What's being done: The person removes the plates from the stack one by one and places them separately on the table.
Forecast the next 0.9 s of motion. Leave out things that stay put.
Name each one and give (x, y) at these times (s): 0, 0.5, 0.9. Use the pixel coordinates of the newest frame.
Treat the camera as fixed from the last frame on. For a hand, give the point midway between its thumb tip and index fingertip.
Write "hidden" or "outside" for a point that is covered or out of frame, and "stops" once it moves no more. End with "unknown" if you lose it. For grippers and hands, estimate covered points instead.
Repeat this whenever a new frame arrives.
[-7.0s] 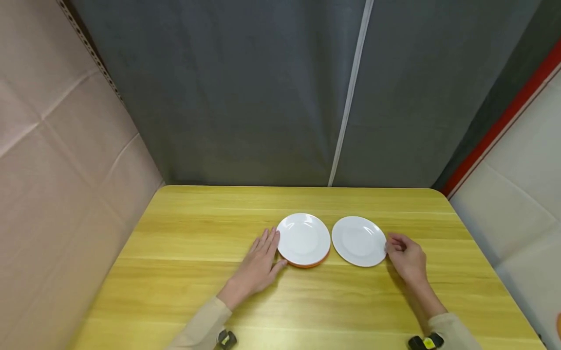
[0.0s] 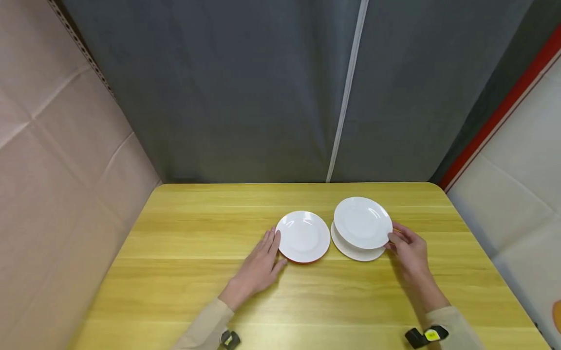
white plate: (363, 223) (378, 223) (390, 224)
right hand: (392, 229) (405, 231) (419, 234)

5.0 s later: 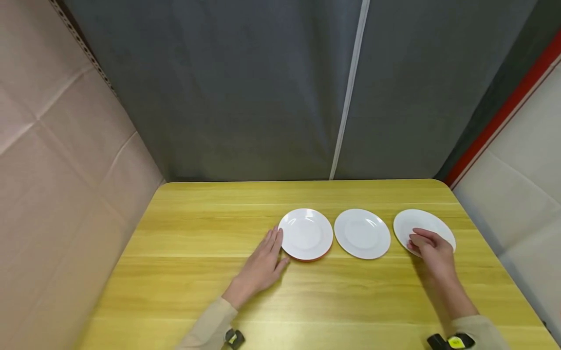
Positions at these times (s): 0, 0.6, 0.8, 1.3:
right hand: (414, 234) (397, 234) (390, 234) (373, 232)

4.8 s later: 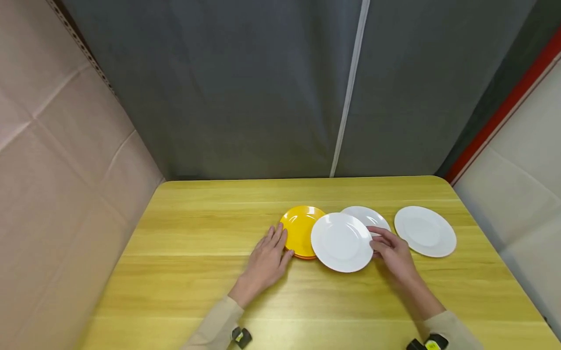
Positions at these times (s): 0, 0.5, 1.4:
white plate: (342, 242) (352, 259) (365, 282)
right hand: (370, 236) (378, 246) (388, 263)

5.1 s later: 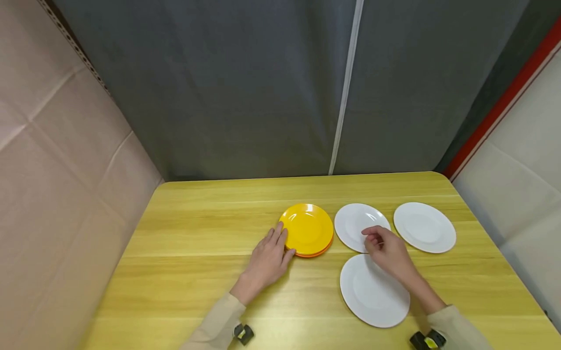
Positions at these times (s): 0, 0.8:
right hand: (368, 239) (343, 235)

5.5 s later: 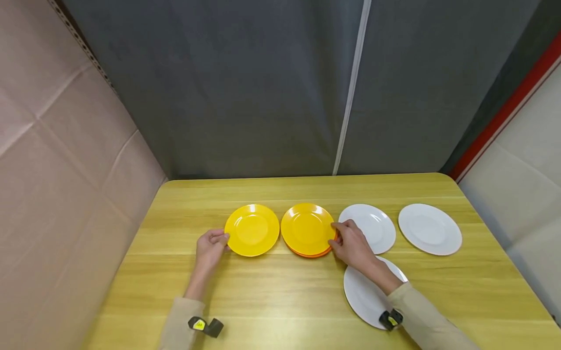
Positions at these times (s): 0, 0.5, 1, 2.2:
left hand: (225, 235) (226, 236) (226, 237) (245, 227)

